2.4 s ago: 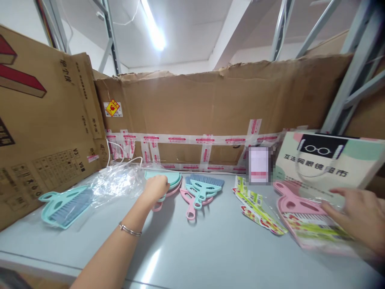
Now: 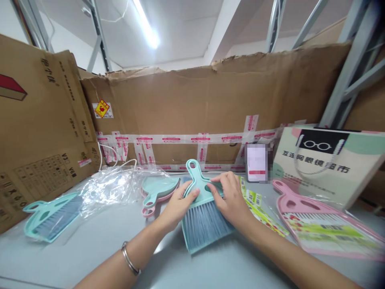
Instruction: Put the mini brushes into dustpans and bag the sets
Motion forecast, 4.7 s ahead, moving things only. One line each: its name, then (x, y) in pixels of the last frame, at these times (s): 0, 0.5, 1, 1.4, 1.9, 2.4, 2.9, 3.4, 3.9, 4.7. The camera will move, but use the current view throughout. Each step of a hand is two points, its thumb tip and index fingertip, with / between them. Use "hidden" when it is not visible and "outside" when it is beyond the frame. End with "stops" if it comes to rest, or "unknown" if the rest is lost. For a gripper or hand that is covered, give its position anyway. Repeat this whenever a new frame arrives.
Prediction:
teal dustpan: (203, 214) (217, 226) (216, 227) (204, 214) (203, 230) (188, 225) (200, 222) (211, 228) (211, 229) (198, 201)
teal mini brush: (203, 209) (216, 221) (215, 222) (205, 210) (210, 225) (214, 212) (203, 218) (211, 221) (210, 222) (198, 197)
left hand: (202, 187)/(204, 182) (208, 197)/(212, 193) (207, 199)/(209, 194) (202, 190)/(200, 182) (191, 183)/(198, 181) (175, 169)/(184, 171) (199, 183)/(194, 186) (200, 186)/(201, 184) (203, 190)/(205, 186) (190, 183)/(192, 179)
right hand: (210, 185)/(212, 186) (210, 189)/(206, 194) (206, 188)/(205, 195) (203, 195)/(207, 194) (201, 201)/(205, 202) (209, 190)/(213, 193) (200, 196)/(208, 205) (205, 183)/(207, 179) (200, 191)/(198, 194) (235, 171)/(232, 171)

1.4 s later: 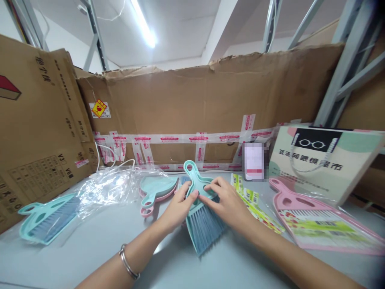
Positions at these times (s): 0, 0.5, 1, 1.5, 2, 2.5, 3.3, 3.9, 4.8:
teal dustpan: (202, 214) (202, 229) (186, 224) (198, 221) (209, 226) (209, 228) (196, 200) (196, 200) (197, 183)
teal mini brush: (203, 210) (208, 224) (212, 211) (201, 217) (209, 220) (208, 221) (197, 197) (197, 196) (197, 177)
yellow-green label card: hidden hidden hidden hidden (247, 194) (247, 194) (247, 194) (248, 199) (207, 190)
left hand: (200, 190)/(198, 182) (189, 183)/(196, 181) (173, 169)/(183, 171) (197, 183)/(192, 185) (198, 186)/(199, 184) (201, 190)/(203, 186) (188, 182)/(190, 178) (190, 188)/(189, 188) (191, 180)/(184, 172)
right hand: (201, 194)/(205, 193) (199, 200)/(203, 201) (207, 190)/(211, 192) (198, 195)/(206, 204) (203, 183)/(205, 179) (198, 191)/(196, 193) (232, 171)/(229, 170) (241, 198)/(242, 190) (209, 181)/(215, 181)

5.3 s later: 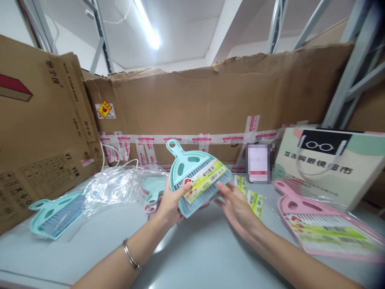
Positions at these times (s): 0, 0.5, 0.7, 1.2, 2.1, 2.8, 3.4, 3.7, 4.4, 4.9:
teal dustpan: (196, 178) (212, 182) (212, 183) (197, 204) (210, 182) (204, 188) (200, 192) (198, 187) (200, 180) (203, 176)
teal mini brush: (194, 172) (209, 175) (210, 176) (193, 199) (207, 176) (202, 181) (198, 186) (198, 184) (200, 175) (202, 170)
yellow-green label card: (201, 180) (217, 181) (218, 181) (203, 197) (217, 182) (208, 192) (200, 189) (198, 184) (202, 181) (206, 177)
clear plastic bag: hidden (116, 183) (128, 177) (175, 170) (198, 164) (199, 172) (199, 185) (199, 184) (201, 178) (203, 175)
left hand: (194, 183)/(181, 169) (152, 179)/(149, 169) (142, 185)/(142, 182) (166, 172)/(168, 174) (188, 180)/(181, 162) (197, 193)/(193, 187) (186, 183)/(187, 185) (186, 186)/(188, 184) (186, 180)/(182, 190) (188, 196)/(187, 168)
right hand: (219, 182)/(220, 180) (218, 185)/(220, 177) (219, 186)/(220, 178) (207, 196)/(205, 193) (218, 187)/(220, 179) (218, 183)/(216, 179) (218, 189)/(212, 184) (218, 192)/(216, 184) (216, 188)/(215, 184) (219, 185)/(224, 183)

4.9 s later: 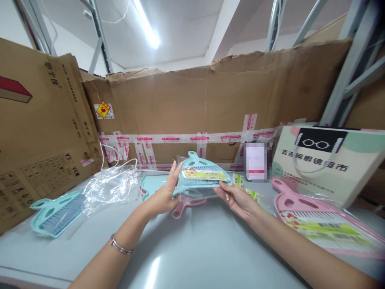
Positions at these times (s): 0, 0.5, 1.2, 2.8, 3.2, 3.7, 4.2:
teal dustpan: (202, 174) (199, 171) (199, 172) hidden (310, 211) stops
teal mini brush: (200, 169) (197, 166) (199, 167) hidden (307, 204) stops
yellow-green label card: (204, 175) (201, 173) (200, 182) hidden (317, 220) (311, 217) (311, 217)
clear plastic bag: (200, 173) (198, 170) (199, 173) hidden (310, 218) (308, 214) (308, 214)
teal dustpan: (153, 185) (153, 185) (153, 185) (153, 185) (160, 183) (168, 176) (198, 210)
left hand: (185, 194)/(185, 166) (185, 191)/(193, 181) (186, 183)/(177, 164) (179, 173)/(182, 171) (165, 178)/(167, 179) (163, 180)/(167, 181) (183, 192)/(182, 202)
right hand: (217, 183)/(221, 181) (218, 203)/(217, 164) (210, 189)/(217, 178) unknown

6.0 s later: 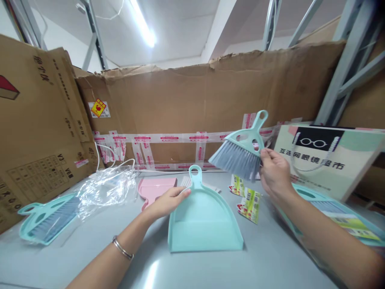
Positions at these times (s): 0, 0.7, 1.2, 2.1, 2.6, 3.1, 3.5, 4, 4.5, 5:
teal dustpan: (203, 218) (200, 208) (206, 213) (208, 219) (202, 213) (202, 213) (204, 214) (201, 205) (199, 193) (199, 188)
teal mini brush: hidden (199, 203) (206, 207) (207, 212) (201, 208) (201, 208) (202, 208) (199, 199) (196, 188) (196, 183)
yellow-green label card: (237, 185) (237, 185) (237, 185) (237, 185) (237, 185) (239, 185) (240, 184) (244, 176) (210, 183) (209, 184)
left hand: (191, 190)/(193, 199) (191, 188)/(193, 190) (195, 192)/(195, 199) (197, 195)/(196, 201) (193, 191)/(191, 198) (193, 191)/(191, 198) (195, 198)/(195, 197) (192, 186)/(193, 190) (185, 180)/(192, 184) (196, 190)/(194, 186)

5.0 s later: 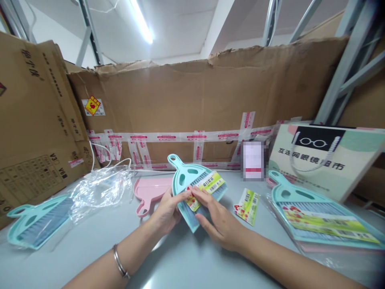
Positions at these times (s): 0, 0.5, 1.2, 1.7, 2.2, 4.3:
teal dustpan: (196, 190) (191, 185) (198, 196) (194, 209) (194, 210) (205, 182)
teal mini brush: (193, 184) (187, 178) (193, 190) (189, 203) (189, 202) (202, 176)
yellow-green label card: (203, 190) (192, 183) (206, 203) (200, 212) (199, 206) (213, 185)
clear plastic bag: hidden (101, 189) (99, 188) (150, 175) (166, 175) (195, 167)
left hand: (193, 191)/(190, 187) (189, 188)/(186, 182) (114, 186)/(111, 182) (151, 174)/(154, 175) (173, 180)/(174, 181) (198, 191)/(193, 184)
right hand: (198, 218)/(192, 190) (207, 184)/(202, 185) (203, 195)/(200, 192) (199, 202)/(196, 199) (199, 202)/(197, 198) (210, 186)/(211, 179)

